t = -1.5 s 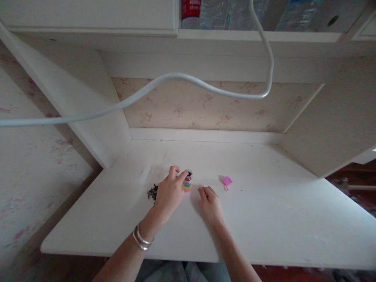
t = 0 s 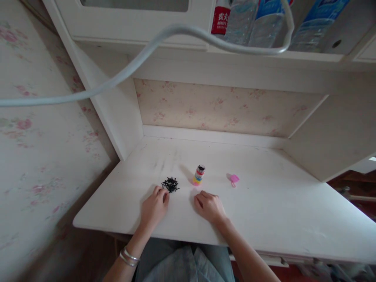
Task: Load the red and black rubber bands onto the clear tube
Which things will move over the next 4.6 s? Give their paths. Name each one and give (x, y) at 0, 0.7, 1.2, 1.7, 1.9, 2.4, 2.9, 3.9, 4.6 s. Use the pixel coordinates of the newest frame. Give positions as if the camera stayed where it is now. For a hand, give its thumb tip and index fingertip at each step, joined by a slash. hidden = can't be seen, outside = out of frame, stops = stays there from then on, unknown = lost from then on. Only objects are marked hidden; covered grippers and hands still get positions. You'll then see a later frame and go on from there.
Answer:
black rubber band: hidden (177, 190) (196, 181) (201, 164) (201, 166) (199, 166) hidden hidden hidden
right hand: (197, 197)/(197, 203) (182, 192)/(180, 193) (199, 182)/(196, 182) (204, 167)/(202, 168) (203, 168)/(202, 169) (204, 171)/(200, 168) (201, 174)/(200, 170) (200, 174)/(199, 170) (206, 174)/(206, 171)

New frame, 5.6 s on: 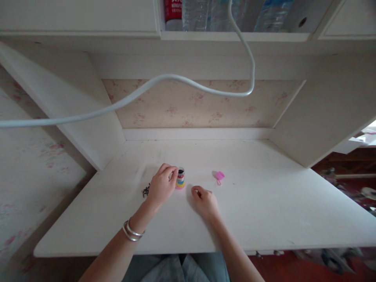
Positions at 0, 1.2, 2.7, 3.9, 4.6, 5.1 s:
black rubber band: hidden hidden (153, 195) (164, 189) (179, 170) (180, 169)
left hand: (176, 171)/(178, 170) (173, 176)/(181, 171) (141, 208)/(144, 204) (153, 205)/(157, 198) (153, 204)/(156, 203) (154, 204)/(156, 201)
right hand: (195, 190)/(191, 191) (194, 190)/(191, 191) (155, 197)/(156, 199) (167, 193)/(167, 191) (182, 170)/(182, 169) (184, 171)/(182, 171)

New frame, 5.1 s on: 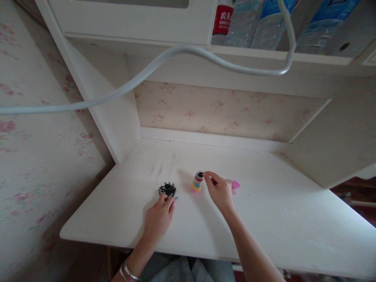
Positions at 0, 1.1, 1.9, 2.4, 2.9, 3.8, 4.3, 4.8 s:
black rubber band: (176, 198) (176, 199) (191, 181) (202, 173) hidden hidden hidden hidden
black rubber band: hidden hidden hidden hidden hidden (174, 195) (183, 197) (199, 190)
left hand: (172, 203)/(173, 201) (173, 202)/(174, 200) (186, 181)/(186, 182) (199, 172)/(199, 173) (188, 182)/(191, 177) (160, 200)/(161, 194) (157, 200)/(158, 196) (157, 201)/(159, 196)
right hand: (207, 175)/(204, 175) (209, 194)/(205, 195) (209, 196)/(203, 197) (209, 196)/(203, 196) (209, 196)/(203, 197) (176, 199)/(175, 198) (188, 198)/(185, 203) (204, 191)/(201, 195)

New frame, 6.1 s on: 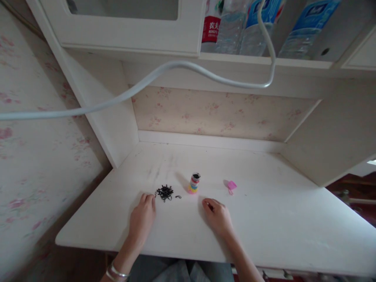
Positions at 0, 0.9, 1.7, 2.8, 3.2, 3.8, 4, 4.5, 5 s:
black rubber band: (178, 197) (178, 197) (178, 197) (182, 192) (196, 174) hidden hidden hidden hidden
black rubber band: (156, 195) (198, 172) hidden hidden hidden hidden hidden hidden hidden
left hand: (153, 200)/(154, 201) (196, 175)/(195, 175) (180, 192)/(182, 189) (162, 206)/(164, 201) stops
right hand: (206, 202)/(202, 204) (206, 205)/(202, 207) (206, 205)/(202, 207) (186, 192)/(183, 193) (199, 174)/(196, 175) (205, 176)/(201, 176) (202, 180)/(200, 175) (194, 184)/(196, 177) (192, 184)/(195, 181)

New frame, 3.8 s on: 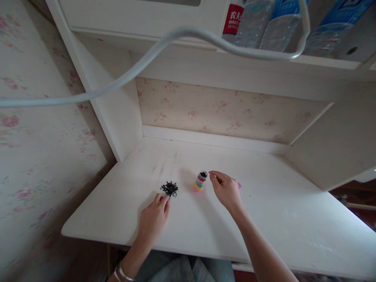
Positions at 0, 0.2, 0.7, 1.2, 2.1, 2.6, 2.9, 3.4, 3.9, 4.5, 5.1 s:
black rubber band: hidden hidden hidden hidden hidden hidden hidden (165, 190) (191, 175) (190, 190) (190, 190)
left hand: (167, 202)/(169, 199) (168, 202)/(168, 199) (168, 202)/(169, 198) (168, 202)/(169, 198) (168, 202)/(169, 198) (168, 202)/(169, 199) (168, 201)/(168, 199) (168, 196)/(167, 196) (195, 180)/(194, 179) (198, 174)/(197, 172) (179, 201)/(179, 199)
right hand: (213, 175)/(208, 174) (211, 179)/(207, 173) (202, 182)/(203, 175) (200, 182)/(202, 179) (203, 181)/(201, 176) (202, 181)/(202, 176) (207, 181)/(207, 174) (221, 208)/(216, 205) (222, 208)/(215, 206) (223, 208)/(216, 206) (214, 213)/(207, 209)

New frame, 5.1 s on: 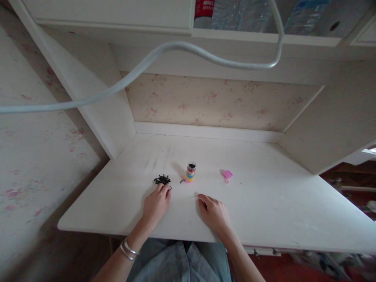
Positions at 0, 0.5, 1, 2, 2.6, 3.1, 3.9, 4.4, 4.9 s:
black rubber band: (182, 181) (182, 181) (179, 178) (196, 167) (191, 163) (193, 163) hidden hidden hidden
black rubber band: (171, 188) (167, 194) (169, 194) (167, 191) (167, 192) (168, 192) (191, 163) (192, 163) hidden
left hand: (169, 192)/(170, 190) (164, 198)/(165, 199) (163, 198)/(164, 199) (162, 196)/(164, 195) (162, 195)/(164, 195) (163, 195)/(164, 195) (190, 163)/(192, 164) (192, 162)/(194, 164) (162, 179)/(164, 178)
right hand: (203, 201)/(197, 198) (176, 193)/(182, 186) (178, 184)/(178, 185) (197, 171)/(195, 171) (192, 166)/(192, 168) (197, 166)/(195, 165) (199, 194)/(194, 193) (200, 193)/(194, 194) (198, 195)/(193, 195)

